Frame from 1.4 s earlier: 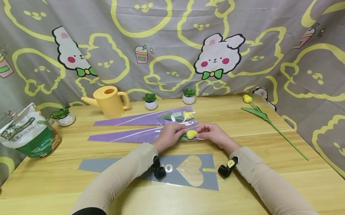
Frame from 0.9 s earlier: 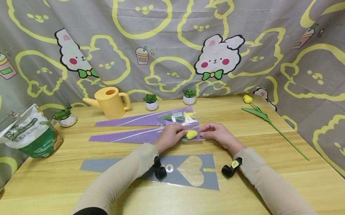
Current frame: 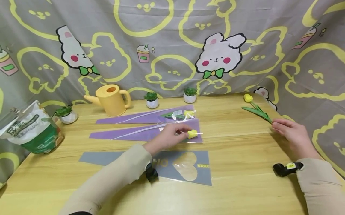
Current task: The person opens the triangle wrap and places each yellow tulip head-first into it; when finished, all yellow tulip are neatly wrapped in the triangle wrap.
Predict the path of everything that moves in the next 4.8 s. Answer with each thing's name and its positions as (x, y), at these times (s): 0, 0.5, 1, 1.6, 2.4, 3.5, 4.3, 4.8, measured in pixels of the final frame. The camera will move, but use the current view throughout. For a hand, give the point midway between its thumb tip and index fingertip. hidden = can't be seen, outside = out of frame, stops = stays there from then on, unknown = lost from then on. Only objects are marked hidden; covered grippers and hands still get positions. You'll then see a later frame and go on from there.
grey triangle wrap with heart window: (152, 164) (152, 164) (150, 160) (149, 161) (149, 159) stops
yellow tulip: (268, 119) (268, 119) (268, 122) (263, 124) (264, 124) (260, 120) (245, 128) (232, 134)
left hand: (191, 134) (199, 159) (199, 161) (200, 156) (199, 155) (196, 154) stops
right hand: (275, 122) (280, 126) (277, 131) (265, 136) (267, 133) (250, 133) (227, 141) (213, 147)

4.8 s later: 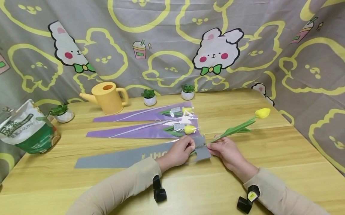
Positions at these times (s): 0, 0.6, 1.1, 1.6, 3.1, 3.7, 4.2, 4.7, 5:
yellow tulip: (231, 131) (222, 140) (223, 140) (223, 140) (219, 146) (211, 148) stops
right hand: (212, 144) (216, 153) (232, 134) (235, 129) (229, 144) (212, 148) (209, 148) (225, 139) (235, 137)

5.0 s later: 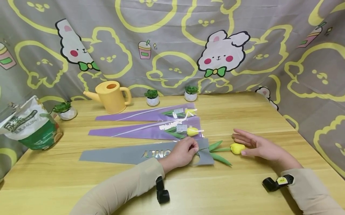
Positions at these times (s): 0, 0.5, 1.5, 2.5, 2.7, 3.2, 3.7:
yellow tulip: (212, 150) (213, 150) (206, 151) (203, 149) (200, 149) (197, 150) (195, 151)
right hand: (239, 140) (239, 147) (227, 146) (210, 150) (208, 150) (206, 151) (204, 149)

